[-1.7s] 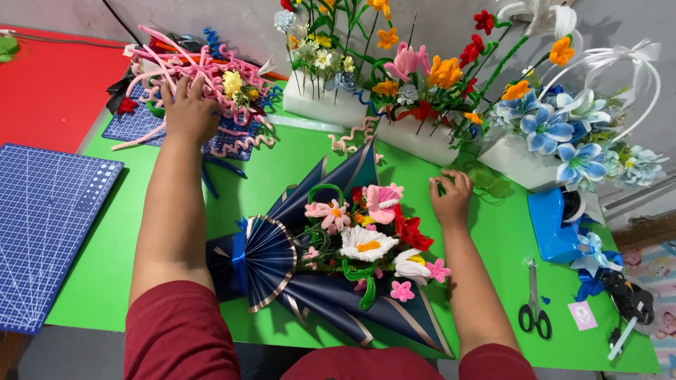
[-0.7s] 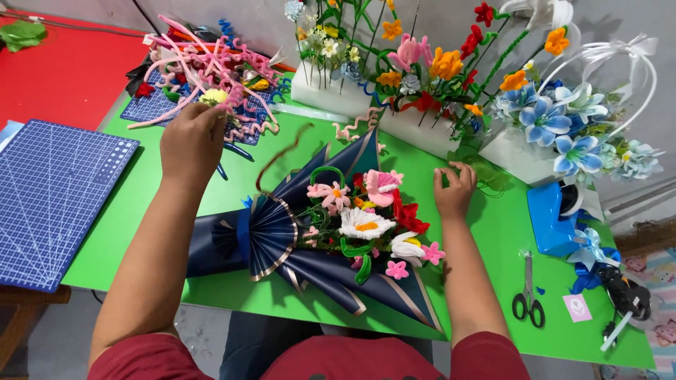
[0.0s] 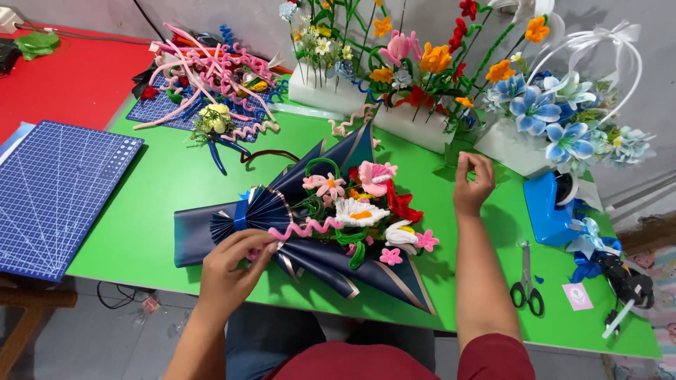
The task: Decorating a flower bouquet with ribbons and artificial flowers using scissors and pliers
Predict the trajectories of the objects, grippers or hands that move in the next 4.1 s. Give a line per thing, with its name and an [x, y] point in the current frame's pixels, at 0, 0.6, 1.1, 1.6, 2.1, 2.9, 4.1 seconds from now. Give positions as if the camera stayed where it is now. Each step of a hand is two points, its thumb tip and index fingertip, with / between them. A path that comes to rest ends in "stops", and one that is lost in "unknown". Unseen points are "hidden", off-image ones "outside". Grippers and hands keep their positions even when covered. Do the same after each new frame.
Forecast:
pink curly pipe cleaner: [299, 229] [418, 207] [401, 207] [394, 219] [464, 163] [387, 226] [472, 275]
left hand: [275, 250]/[277, 240] [401, 223]/[418, 204] [394, 221]/[384, 220] [389, 224]/[372, 227] [323, 263]/[303, 259] [346, 245]/[348, 244] [364, 270]/[367, 269]
right hand: [463, 157]/[462, 155] [417, 231]/[417, 201] [403, 219]/[409, 211] [393, 223]/[396, 213] [490, 184]/[481, 181] [422, 225]/[416, 220] [576, 313]/[555, 289]

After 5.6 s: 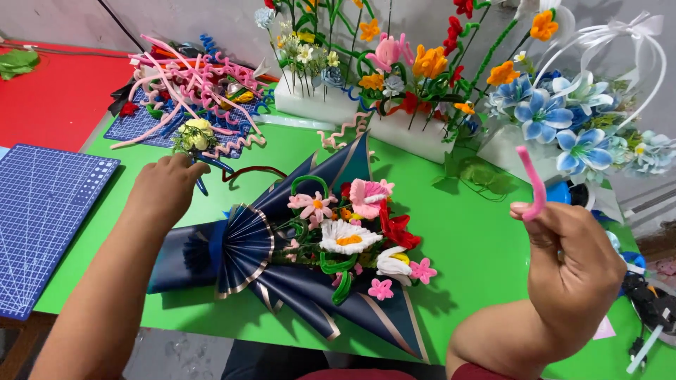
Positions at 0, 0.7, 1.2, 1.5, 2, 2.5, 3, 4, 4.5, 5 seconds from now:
pink curly pipe cleaner: [537, 192] [581, 191] [445, 226] [434, 220] [445, 205] [481, 199] [438, 239] [490, 209] [441, 240] [426, 229]
blue-handled pliers: [206, 169] [175, 142] [299, 172] [379, 197] [381, 199] [398, 215] [394, 189] [422, 238] [421, 235] [403, 209]
left hand: [181, 183]/[204, 170] [161, 158]/[169, 155] [293, 193]/[298, 173] [387, 239]/[379, 208] [397, 243]/[387, 186] [389, 244]/[398, 165] [396, 243]/[405, 176] [414, 257]/[428, 238] [410, 264]/[423, 242] [404, 243]/[423, 207]
right hand: [528, 213]/[525, 210] [558, 209]/[546, 203] [440, 222]/[430, 221] [426, 235]/[425, 228] [436, 227]/[426, 220] [473, 222]/[455, 211] [438, 257]/[429, 246] [408, 250]/[408, 247] [431, 238]/[433, 243] [431, 246]/[424, 219]

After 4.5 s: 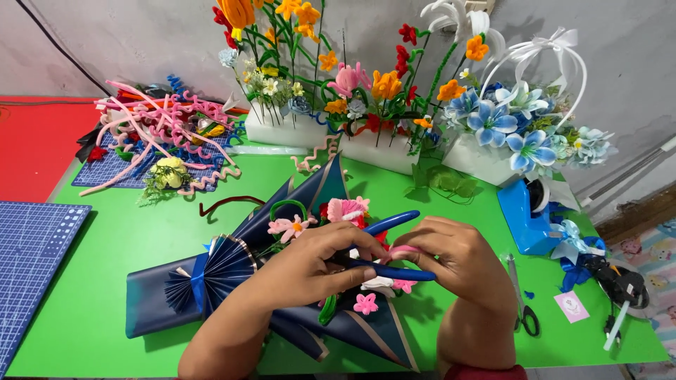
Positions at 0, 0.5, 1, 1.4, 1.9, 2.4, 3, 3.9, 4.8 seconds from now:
pink curly pipe cleaner: [401, 251] [387, 242] [382, 241] [380, 239] [378, 239] [380, 238] [369, 240] [385, 253] [368, 242]
blue-handled pliers: [378, 249] [362, 226] [359, 222] [363, 224] [363, 226] [364, 224] [345, 210] [371, 257] [352, 218]
left hand: [374, 277]/[384, 255] [370, 258]/[382, 222] [361, 247]/[378, 226] [358, 248]/[378, 230] [367, 253]/[375, 232] [374, 249]/[376, 228] [355, 234]/[361, 217] [371, 282]/[372, 270] [359, 246]/[362, 231]
right hand: [392, 251]/[395, 255] [393, 257]/[385, 233] [388, 257]/[389, 241] [388, 253]/[384, 238] [379, 244]/[377, 240] [383, 242]/[379, 241] [382, 254]/[375, 250] [381, 249]/[387, 248] [386, 251]/[372, 246]

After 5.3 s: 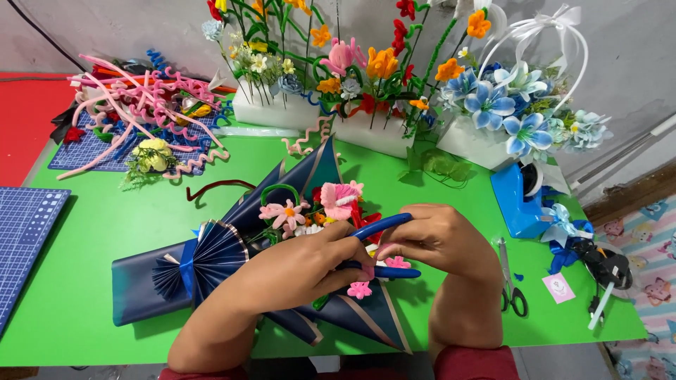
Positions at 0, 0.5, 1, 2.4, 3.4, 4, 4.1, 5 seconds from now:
pink curly pipe cleaner: [370, 268] [368, 222] [369, 226] [371, 223] [369, 231] [371, 225] [371, 229] [371, 221]
blue-handled pliers: [370, 249] [352, 206] [349, 205] [349, 205] [347, 211] [342, 206] stops
left hand: [362, 277]/[370, 273] [361, 238]/[371, 206] [354, 234]/[371, 208] [354, 234]/[370, 207] [343, 246]/[377, 218] [348, 236]/[375, 212] [350, 240]/[375, 218] [348, 233]/[373, 216]
right hand: [385, 255]/[379, 251] [383, 233]/[379, 218] [392, 242]/[378, 239] [383, 245]/[389, 237] [380, 235]/[383, 228] [386, 237]/[380, 231] [386, 240]/[378, 234] [392, 233]/[384, 224]

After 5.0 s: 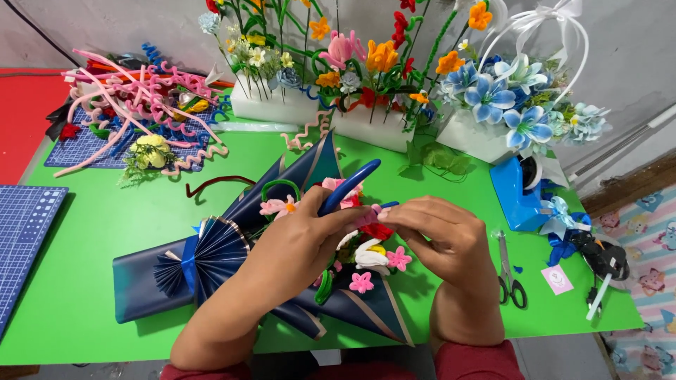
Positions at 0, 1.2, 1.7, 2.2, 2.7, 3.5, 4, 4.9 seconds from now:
pink curly pipe cleaner: [370, 214] [371, 251] [367, 214] [363, 236] [369, 250] [378, 255] [378, 230] [378, 229]
blue-handled pliers: [340, 201] [349, 226] [337, 204] [335, 206] [347, 215] [351, 220] [340, 210] [341, 213]
left hand: [347, 226]/[372, 209] [343, 254]/[373, 245] [342, 231]/[366, 213] [344, 239]/[368, 221] [352, 248]/[374, 242] [358, 254]/[380, 245] [349, 238]/[374, 219] [350, 253]/[369, 215]
right hand: [391, 227]/[383, 217] [389, 234]/[388, 238] [391, 223]/[384, 219] [392, 272]/[396, 292] [438, 296]/[438, 304] [448, 291]/[458, 298] [418, 246]/[399, 208] [398, 237]/[396, 226]

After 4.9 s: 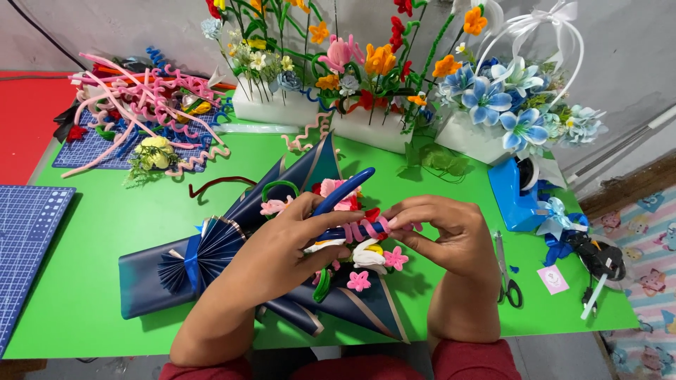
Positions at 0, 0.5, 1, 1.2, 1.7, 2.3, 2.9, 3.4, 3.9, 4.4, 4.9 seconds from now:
pink curly pipe cleaner: [372, 228] [417, 181] [377, 187] [374, 187] [351, 205] [308, 249] [307, 245] [302, 249] [310, 267] [310, 263] [284, 267]
blue-handled pliers: [333, 213] [143, 226] [132, 221] [132, 220] [127, 223] stops
left hand: [345, 252]/[364, 214] [193, 214]/[198, 185] [145, 228]/[153, 210] [144, 227]/[152, 208] [164, 205]/[156, 182] [294, 265]/[295, 248] [254, 272]/[253, 263] [283, 277]/[284, 265] [283, 275]/[285, 264] [286, 272]/[289, 257] [265, 272]/[270, 265]
right hand: [391, 236]/[389, 226] [426, 194]/[433, 179] [391, 188]/[397, 169] [384, 192]/[392, 177] [363, 213]/[362, 197] [329, 245]/[330, 234] [358, 232]/[359, 233] [324, 253]/[316, 232] [342, 265]/[347, 262] [340, 261]/[346, 260] [305, 269]/[308, 264]

